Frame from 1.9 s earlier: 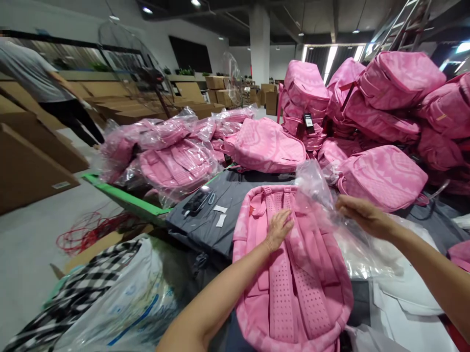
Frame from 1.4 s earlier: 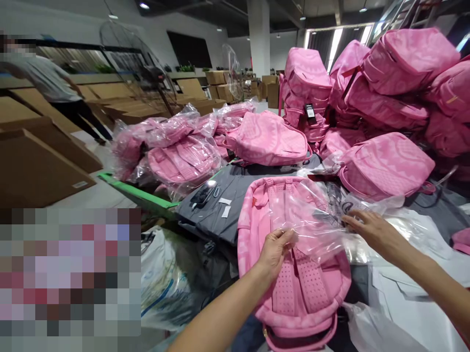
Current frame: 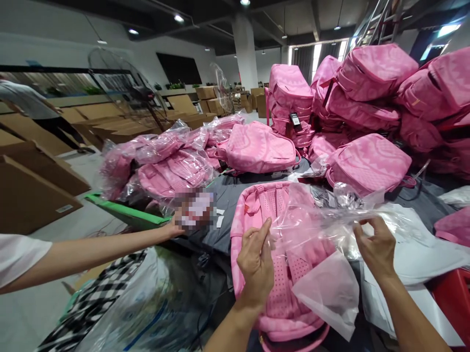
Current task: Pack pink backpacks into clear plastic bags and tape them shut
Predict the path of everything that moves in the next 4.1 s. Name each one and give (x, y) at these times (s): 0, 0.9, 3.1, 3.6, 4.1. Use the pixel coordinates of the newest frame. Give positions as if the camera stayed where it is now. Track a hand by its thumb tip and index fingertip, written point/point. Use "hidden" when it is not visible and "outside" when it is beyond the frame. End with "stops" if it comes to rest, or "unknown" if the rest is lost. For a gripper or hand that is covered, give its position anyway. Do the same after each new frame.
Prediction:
pink backpack: (283, 259) (283, 259) (293, 261) (282, 231) (273, 207)
clear plastic bag: (316, 223) (306, 236) (291, 248) (282, 232) (275, 217)
white paper sheet: (330, 291) (330, 291) hidden hidden (314, 247)
left hand: (264, 235)/(265, 220) (245, 254)/(244, 262) (215, 278)/(218, 265) unknown
right hand: (352, 223)/(357, 226) (388, 227)/(393, 233) (346, 258)/(339, 246) unknown

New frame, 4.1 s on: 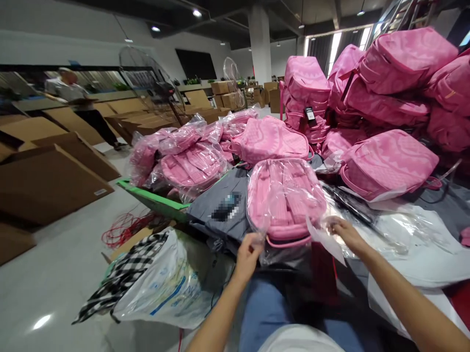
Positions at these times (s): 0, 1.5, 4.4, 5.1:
pink backpack: (286, 200) (288, 202) hidden (295, 205)
clear plastic bag: (286, 210) (281, 214) (280, 219) (295, 222)
white paper sheet: (325, 242) (321, 274) hidden hidden
left hand: (255, 248)/(254, 245) (325, 263)/(318, 261) unknown
right hand: (332, 222)/(328, 224) (343, 299)/(329, 290) (337, 260)/(329, 251) (374, 262)/(380, 262)

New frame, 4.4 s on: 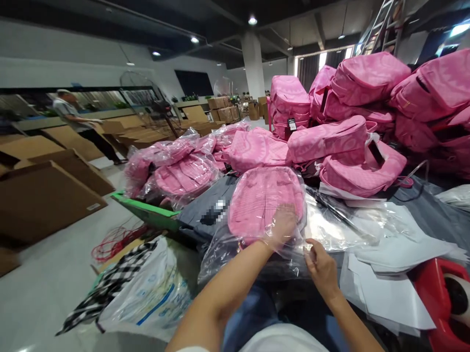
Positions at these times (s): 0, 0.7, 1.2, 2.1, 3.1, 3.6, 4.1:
clear plastic bag: (261, 217) (275, 220) (273, 228) (280, 223) (272, 216) stops
right hand: (307, 250)/(303, 243) (341, 250)/(350, 252) (345, 264)/(355, 271) (340, 243)/(348, 254) (351, 229)/(347, 235) unknown

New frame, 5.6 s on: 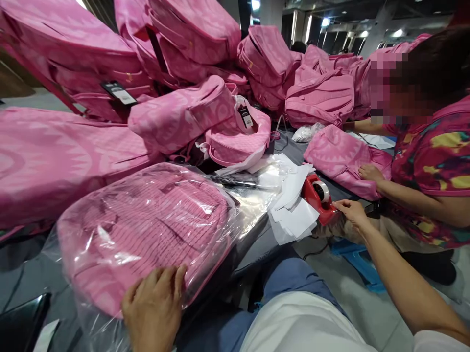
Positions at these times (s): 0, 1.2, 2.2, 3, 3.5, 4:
pink backpack: (143, 235) (150, 233) (152, 237) (154, 233) (155, 231) (161, 232)
clear plastic bag: (143, 242) (153, 241) (157, 239) (155, 242) (154, 243) (166, 238)
left hand: (178, 270)/(182, 273) (181, 262)/(183, 273) (140, 299)/(149, 299) unknown

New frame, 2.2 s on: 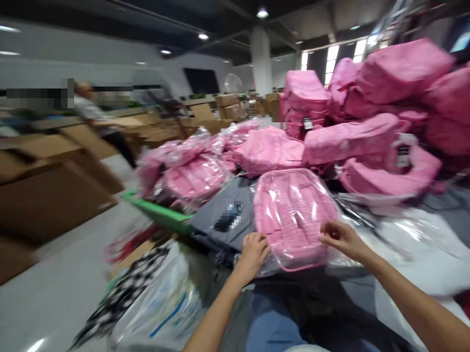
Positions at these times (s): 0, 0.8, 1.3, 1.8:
right hand: (322, 241)/(331, 241) outside outside (385, 320)/(393, 344)

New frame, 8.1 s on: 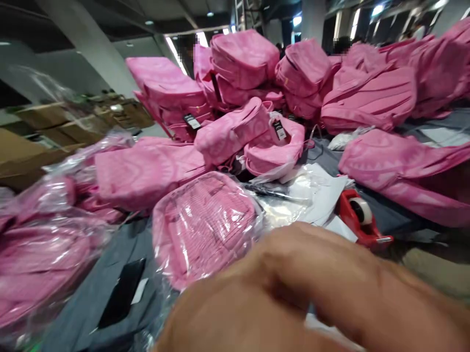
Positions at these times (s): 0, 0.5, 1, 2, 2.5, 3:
pink backpack: (206, 227) (206, 227) (206, 227) hidden hidden outside

